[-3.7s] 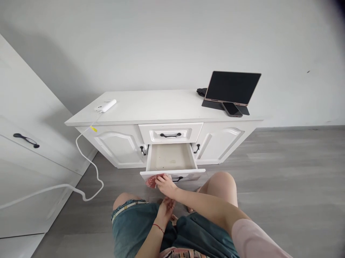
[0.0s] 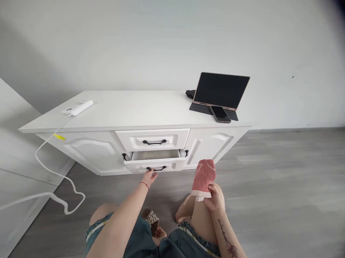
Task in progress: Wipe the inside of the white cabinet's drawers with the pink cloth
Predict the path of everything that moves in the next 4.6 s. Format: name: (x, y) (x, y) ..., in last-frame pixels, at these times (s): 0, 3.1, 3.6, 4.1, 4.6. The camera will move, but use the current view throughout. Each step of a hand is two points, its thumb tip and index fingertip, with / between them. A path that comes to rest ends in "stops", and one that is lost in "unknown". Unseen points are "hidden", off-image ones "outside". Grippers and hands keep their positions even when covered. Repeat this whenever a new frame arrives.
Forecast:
pink cloth: (204, 178) (226, 196) (233, 204) (182, 171) (148, 149)
white drawer with black handle: (156, 166) (156, 174) hidden hidden hidden
white drawer with black handle: (154, 140) (151, 158) (152, 163) (152, 165) (153, 167)
left hand: (152, 167)/(153, 167) (150, 167)/(147, 167) (149, 173)/(147, 172) (148, 177)/(144, 177) (148, 178)/(144, 180)
right hand: (206, 184)/(206, 184) (232, 202)/(219, 192) (237, 209)/(220, 190) unknown

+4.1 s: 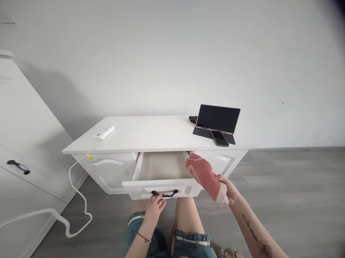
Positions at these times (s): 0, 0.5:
pink cloth: (190, 190) (161, 169)

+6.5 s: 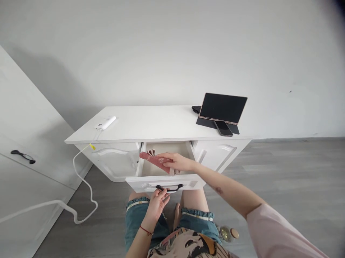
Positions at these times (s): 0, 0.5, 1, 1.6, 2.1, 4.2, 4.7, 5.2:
pink cloth: (157, 161) (136, 175) (161, 173) (196, 171) (200, 174) (141, 189) (150, 191) (158, 192)
left hand: (166, 189)/(163, 192) (165, 185)/(163, 183) (166, 190)/(164, 188) (167, 190)/(163, 191) (167, 190)/(164, 192) (160, 195)/(163, 189) (163, 210)/(164, 204) (153, 208)/(150, 207)
right hand: (165, 165)/(154, 157) (138, 192)/(128, 181) (165, 189)/(158, 180) (203, 186)/(197, 178) (203, 186)/(200, 181) (139, 204)/(136, 194) unknown

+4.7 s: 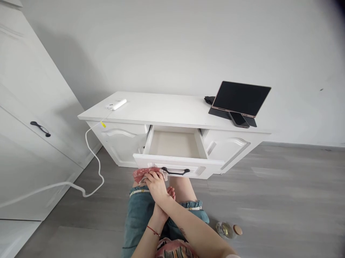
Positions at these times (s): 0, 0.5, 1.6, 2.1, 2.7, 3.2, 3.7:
pink cloth: (155, 171) (162, 175) (201, 165) (157, 164) (181, 164) (215, 165) (216, 172)
left hand: (166, 193)/(168, 187) (156, 188)/(153, 187) (174, 169)/(173, 171) unknown

